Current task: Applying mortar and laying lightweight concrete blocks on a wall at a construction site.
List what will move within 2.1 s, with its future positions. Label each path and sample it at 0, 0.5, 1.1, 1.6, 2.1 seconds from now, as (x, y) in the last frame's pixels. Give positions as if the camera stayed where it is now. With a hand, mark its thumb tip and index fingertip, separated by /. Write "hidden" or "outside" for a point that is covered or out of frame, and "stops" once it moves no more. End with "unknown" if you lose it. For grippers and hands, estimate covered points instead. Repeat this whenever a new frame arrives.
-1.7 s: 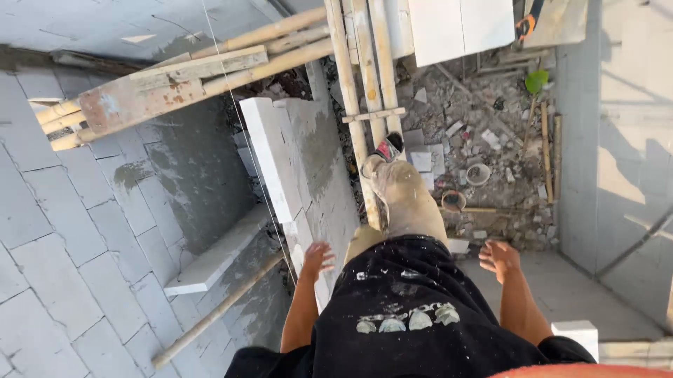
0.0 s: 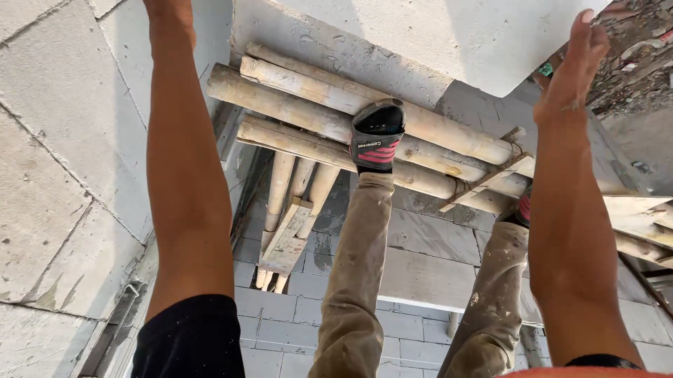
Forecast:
white lightweight concrete block: (431, 29) (402, 58) (435, 76) outside outside
right hand: (592, 43)/(599, 9) (581, 74)/(568, 79) (445, 110)/(471, 44) outside outside

